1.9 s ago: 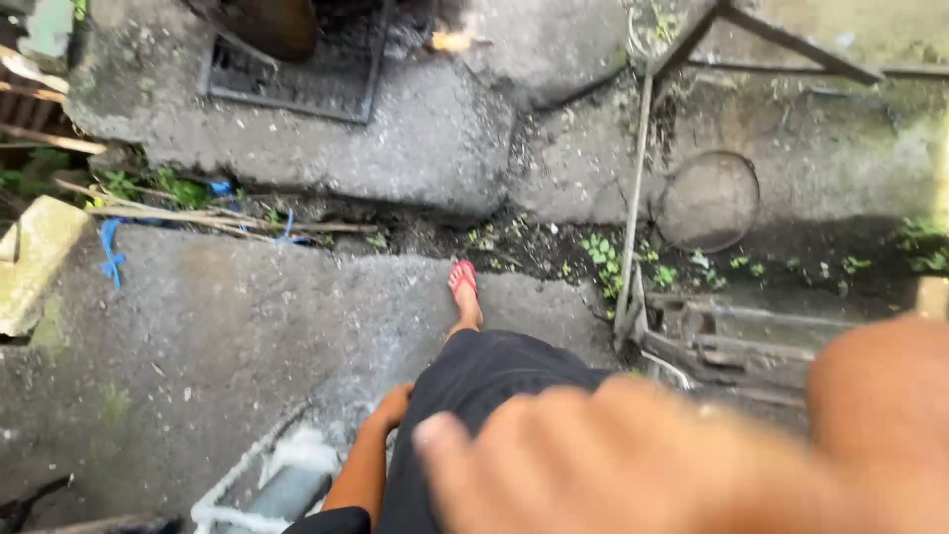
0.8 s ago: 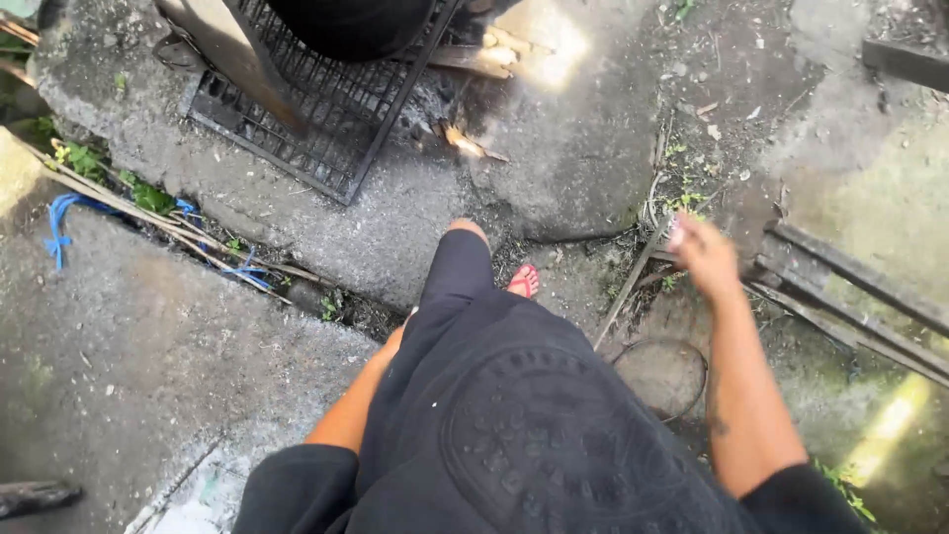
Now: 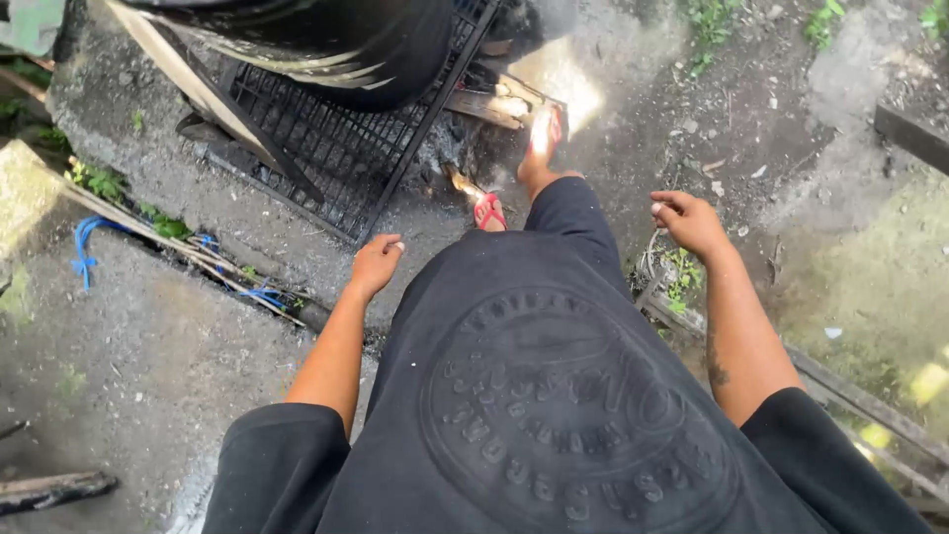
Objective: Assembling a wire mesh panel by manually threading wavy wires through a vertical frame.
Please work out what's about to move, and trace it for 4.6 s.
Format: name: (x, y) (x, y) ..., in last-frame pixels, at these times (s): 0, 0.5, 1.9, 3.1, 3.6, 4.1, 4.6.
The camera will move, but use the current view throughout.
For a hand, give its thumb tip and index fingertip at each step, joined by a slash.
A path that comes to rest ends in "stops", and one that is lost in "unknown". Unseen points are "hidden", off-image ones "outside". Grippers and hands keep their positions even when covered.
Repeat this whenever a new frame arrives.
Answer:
left hand: (402, 249)/(399, 243) (417, 266)/(412, 263) (560, 117)/(552, 115) (543, 248)/(534, 246) (534, 382)/(531, 380) (523, 392)/(522, 385) outside/(414, 527)
right hand: (655, 210)/(650, 197) (675, 207)/(669, 197) (819, 22)/(809, 27) (686, 31)/(680, 30) (585, 166)/(603, 155) (362, 312)/(386, 302) (278, 402)/(284, 388)

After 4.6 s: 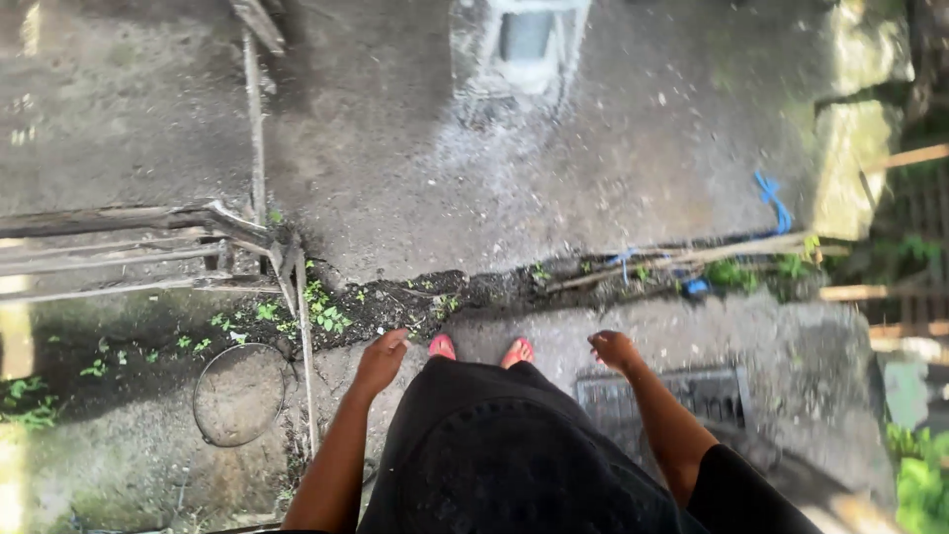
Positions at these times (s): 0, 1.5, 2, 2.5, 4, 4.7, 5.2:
left hand: (408, 344)/(406, 335) (302, 63)/(302, 77) outside outside outside outside outside
right hand: (591, 338)/(591, 338) outside outside unknown

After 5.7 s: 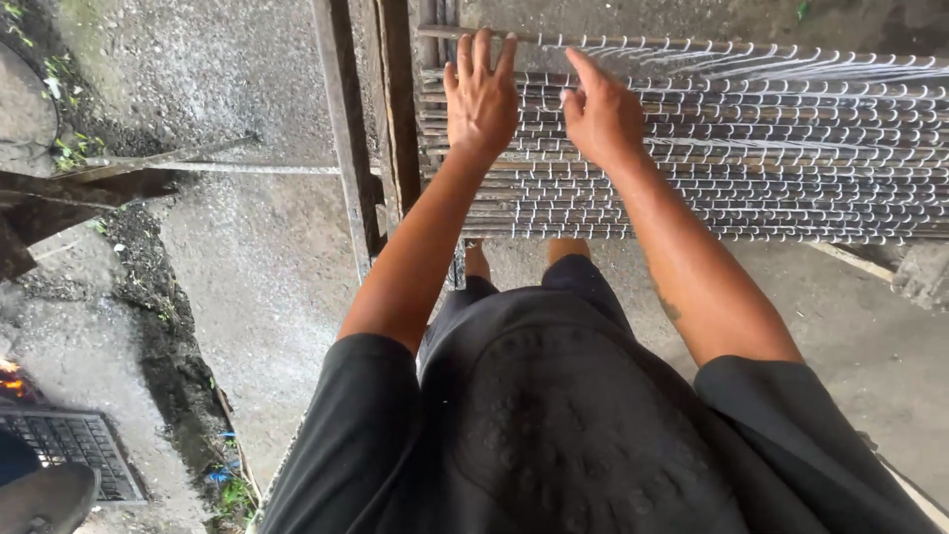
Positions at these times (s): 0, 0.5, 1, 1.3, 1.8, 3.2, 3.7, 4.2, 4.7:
wooden rod with white strings: (704, 47) (700, 45) (698, 48) (704, 46) (712, 46) (739, 50) (754, 51) stops
left hand: (500, 86)/(510, 34) (500, 80)/(532, 33) (495, 75)/(525, 29) (471, 76)/(489, 33) (458, 88)/(484, 31) (459, 91)/(488, 28) stops
right hand: (566, 93)/(573, 46) (549, 77)/(553, 30) (562, 75)/(574, 30) (589, 69)/(606, 31) (582, 68)/(591, 24) (609, 71)/(613, 28) (648, 70)/(666, 29) (673, 69)/(689, 29) (695, 71)/(714, 36)

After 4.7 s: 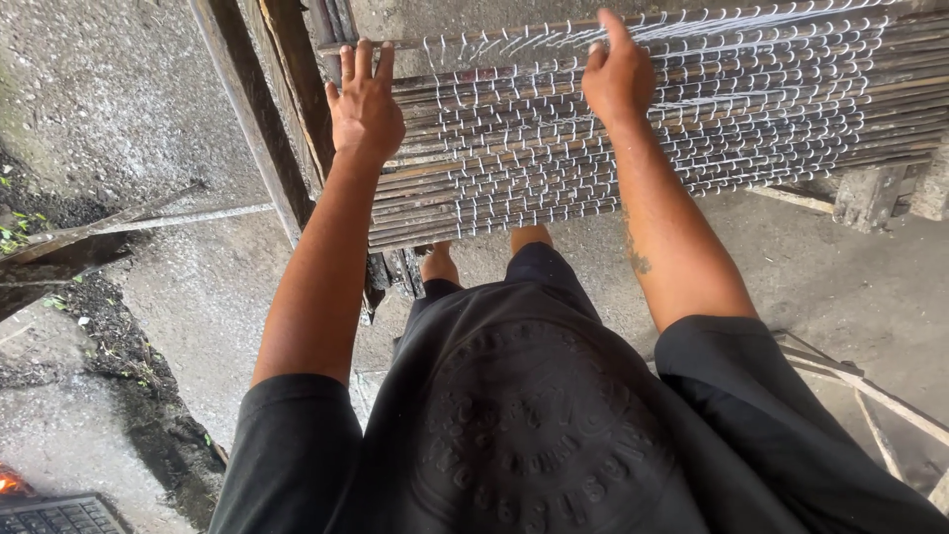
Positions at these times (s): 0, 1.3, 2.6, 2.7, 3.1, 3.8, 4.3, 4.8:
wooden rod with white strings: (645, 19) (672, 22) (672, 24) (672, 23) (670, 25) (668, 26) stops
left hand: (364, 109)/(388, 41) (389, 121)/(401, 51) (406, 129)/(409, 51) (406, 130)/(408, 51) (407, 131)/(410, 54) (411, 133)/(413, 51) stops
right hand: (598, 46)/(608, 10) (676, 41)/(686, 7) (709, 46)/(716, 8) (716, 42)/(724, 4) (738, 40)/(754, 2) (778, 39)/(798, 1) (765, 44)/(773, 4) (815, 35)/outside

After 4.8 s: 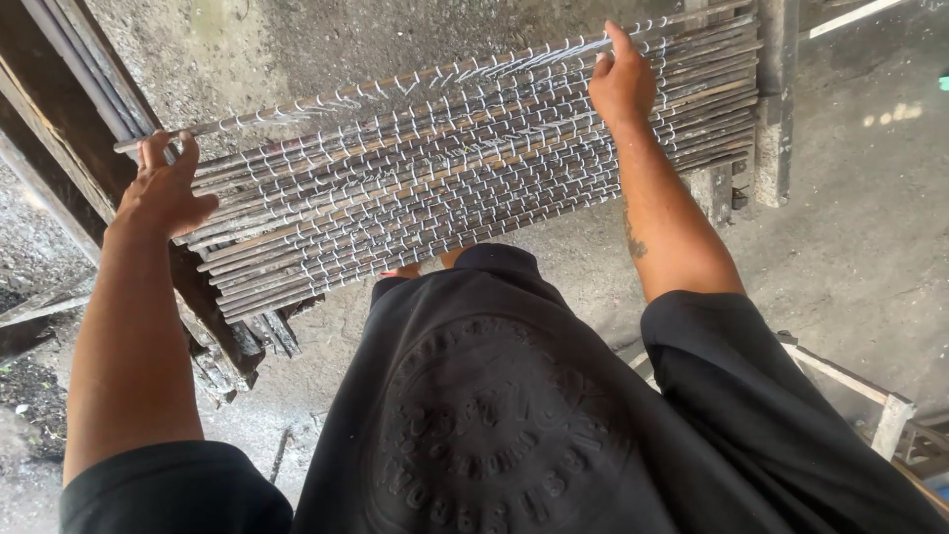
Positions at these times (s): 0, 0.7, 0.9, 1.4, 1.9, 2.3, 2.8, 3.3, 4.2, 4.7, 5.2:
wooden rod with white strings: (442, 70) (433, 74) (435, 73) (446, 80) (459, 86) stops
wooden rod with white strings: hidden hidden hidden hidden hidden outside (411, 33) (401, 64) (355, 87) stops
left hand: (207, 208)/(192, 137) (210, 205)/(194, 138) (210, 205)/(192, 137) (192, 184)/(188, 141) (92, 13)/outside outside (140, 85)/(147, 86) (168, 135)/(159, 124) (202, 154)/(215, 116) (192, 152)/(198, 106) (178, 154)/(186, 114)
right hand: (605, 56)/(608, 22) (634, 57)/(638, 19) (660, 46)/(666, 8) (680, 52)/(672, 13) (688, 151)/(701, 128) (645, 262)/(647, 246) (521, 322)/(528, 341) (450, 294)/(449, 302) (264, 141)/(246, 102) (270, 134)/(251, 101) (296, 129)/(280, 92)

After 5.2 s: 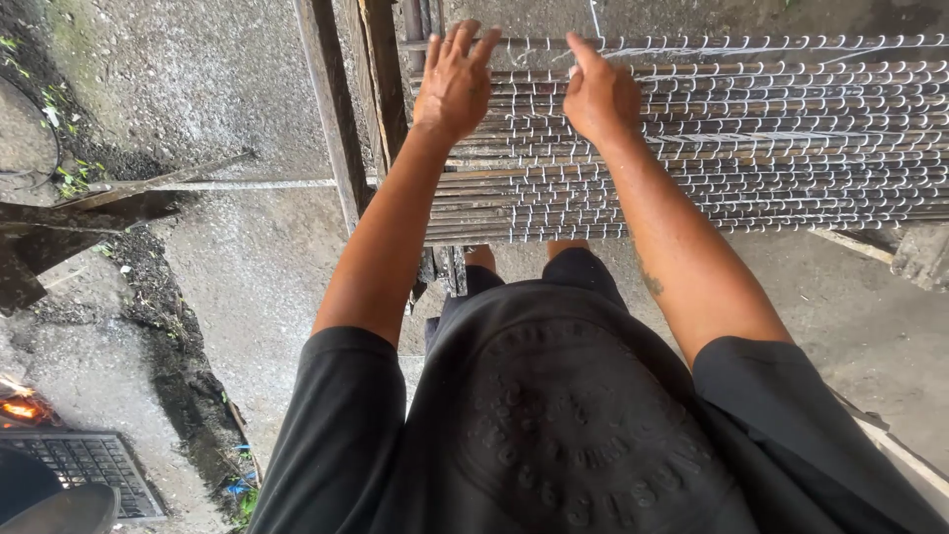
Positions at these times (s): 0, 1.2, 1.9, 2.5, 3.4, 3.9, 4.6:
wooden rod with white strings: (694, 43) (723, 41) (732, 40) (735, 39) (748, 37) (761, 37) (758, 41)
left hand: (474, 68)/(495, 30) (436, 101)/(462, 38) (438, 102)/(462, 37) (439, 102)/(462, 37) (448, 107)/(474, 42) (466, 116)/(481, 50) (473, 115)/(482, 50)
right hand: (581, 72)/(582, 30) (637, 63)/(645, 24) (666, 67)/(668, 23) (706, 66)/(712, 26) (735, 68)/(729, 24) (774, 67)/(773, 28) (799, 64)/(796, 25)

